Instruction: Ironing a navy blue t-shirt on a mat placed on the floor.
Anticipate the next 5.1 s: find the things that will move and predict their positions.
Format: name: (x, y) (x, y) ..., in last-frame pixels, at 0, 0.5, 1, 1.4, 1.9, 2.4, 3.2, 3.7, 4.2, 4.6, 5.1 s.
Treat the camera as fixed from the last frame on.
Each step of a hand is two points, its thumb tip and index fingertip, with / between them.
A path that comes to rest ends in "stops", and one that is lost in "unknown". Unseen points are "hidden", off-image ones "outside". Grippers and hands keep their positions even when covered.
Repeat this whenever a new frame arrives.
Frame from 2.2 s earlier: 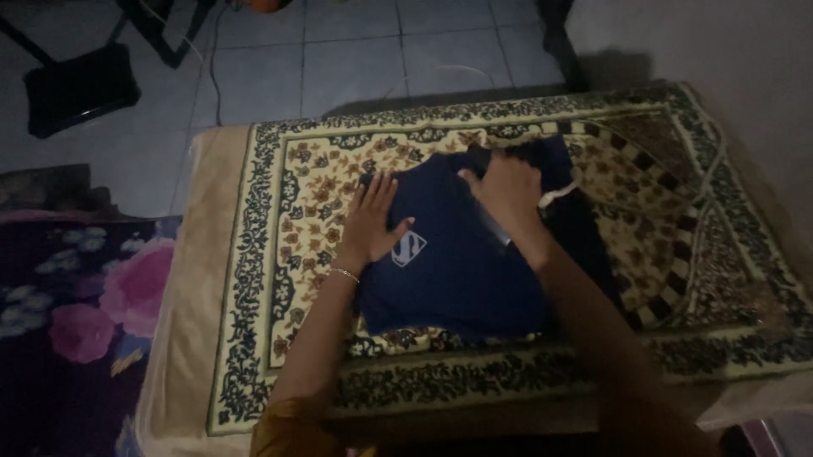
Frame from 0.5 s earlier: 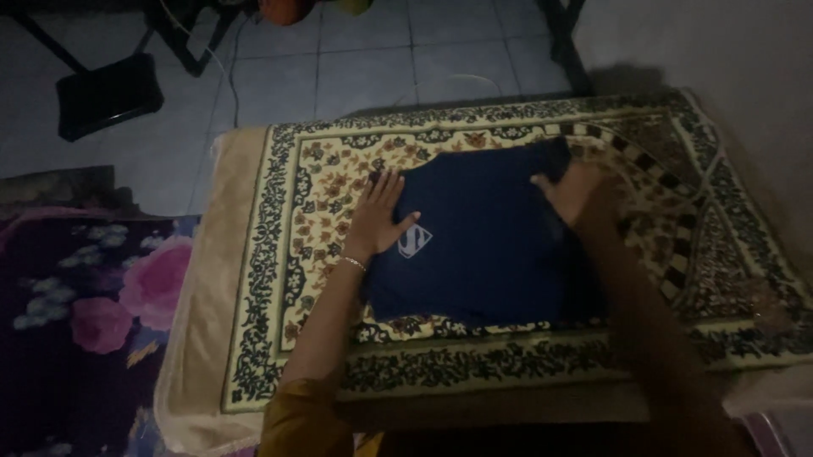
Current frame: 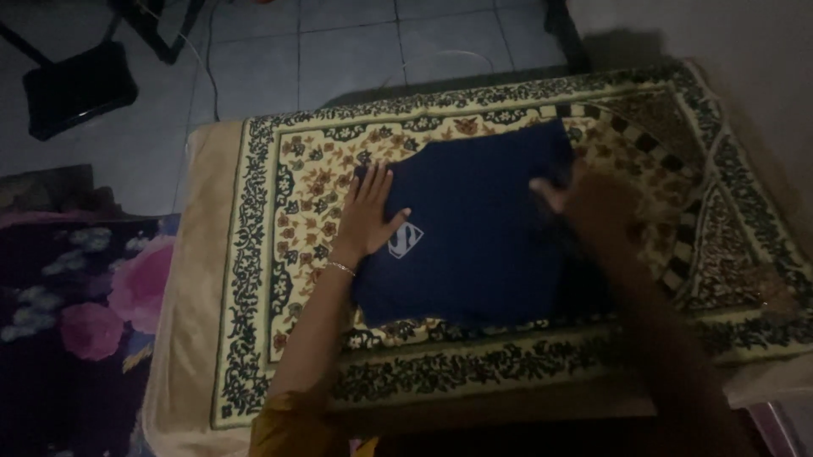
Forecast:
black electric iron: (577, 213) (574, 161) (577, 216) (547, 145) (549, 298) (515, 165) (515, 279) (489, 164) (495, 284) (475, 276) (454, 276)
left hand: (410, 211)/(389, 170) (410, 211)/(390, 168) (411, 212)/(392, 171) (412, 212)/(392, 170) (410, 212)/(391, 170) (411, 209)/(392, 168) (412, 210)/(392, 168) (412, 212)/(393, 170) (379, 282)/(360, 221) (370, 297)/(357, 236) (364, 298)/(356, 240)
right hand: (534, 186)/(583, 185) (541, 128)/(589, 124) (535, 197)/(585, 214) (520, 127)/(560, 127) (519, 296)/(556, 279) (474, 156)/(512, 137) (489, 290)/(508, 254) (452, 172)/(486, 135) (469, 297)/(480, 257) (446, 289)/(461, 245) (430, 303)/(437, 256)

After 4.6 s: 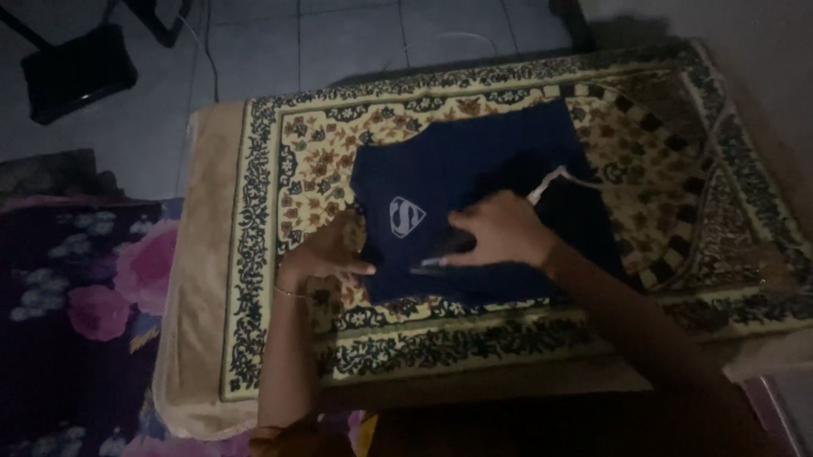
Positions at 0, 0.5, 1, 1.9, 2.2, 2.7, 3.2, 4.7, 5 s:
black electric iron: (475, 250) (455, 252) (434, 244) (478, 250) (433, 194) (446, 241) (604, 228) (591, 242) (633, 199)
left hand: (370, 271)/(357, 212) (365, 272)/(357, 216) (363, 273)/(356, 219) (373, 238)/(357, 246) (373, 240)/(356, 254) (372, 222)/(360, 228) (462, 215)/(451, 178) (472, 218)/(458, 174) (472, 218)/(457, 174)
right hand: (446, 263)/(461, 221) (430, 276)/(437, 231) (402, 260)/(414, 219) (452, 265)/(482, 237) (399, 199)/(432, 175) (421, 253)/(445, 214) (554, 225)/(589, 209) (551, 252)/(594, 239) (586, 187)/(621, 167)

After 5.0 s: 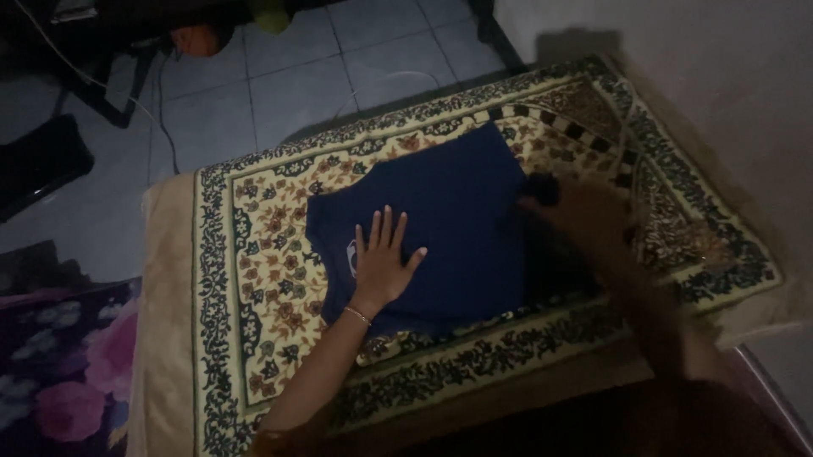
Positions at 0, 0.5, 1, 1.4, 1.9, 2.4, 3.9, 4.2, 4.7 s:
black electric iron: (559, 213) (569, 141) stops
navy blue t-shirt: (426, 237) (426, 237) (426, 237) (428, 238) (433, 224) (433, 233) (430, 219) (428, 213) (419, 213)
left hand: (424, 252)/(404, 213) (425, 269)/(407, 224) (407, 356)/(429, 299) (403, 343)/(421, 300) (389, 282)/(400, 272) (404, 317)/(417, 294) (371, 322)/(375, 273) (342, 304)/(343, 281) (324, 279)/(323, 261)
right hand: (523, 205)/(554, 181) (540, 131)/(586, 90) (527, 213)/(538, 201) (538, 226)/(526, 190) (538, 209)/(532, 210) (540, 239)/(524, 232) (499, 224)/(504, 210) (495, 262)/(486, 232) (530, 195)/(535, 188)

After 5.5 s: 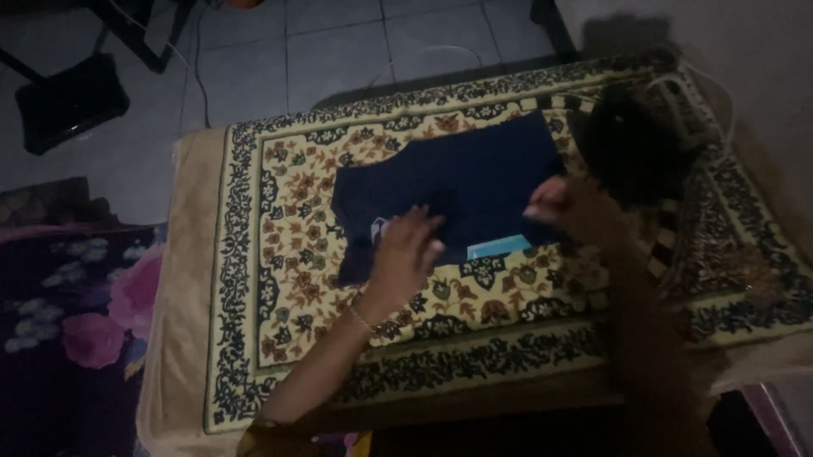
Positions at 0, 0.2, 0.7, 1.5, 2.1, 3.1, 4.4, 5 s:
black electric iron: (622, 137) (622, 137) (617, 133) (513, 212) (477, 245) (542, 234) (534, 184) (616, 216)
left hand: (431, 239)/(428, 220) (450, 273)/(443, 221) (444, 260)/(440, 227) (412, 272)/(397, 228) (358, 285)/(341, 271) (467, 254)/(453, 209) (467, 253)/(439, 208) (554, 241)/(542, 200)
right hand: (529, 209)/(539, 199) (532, 228)/(543, 208) (582, 126)/(619, 101) (486, 223)/(502, 176) (446, 267)/(462, 222) (502, 231)/(546, 226) (494, 167)/(530, 175) (577, 190)/(631, 183)

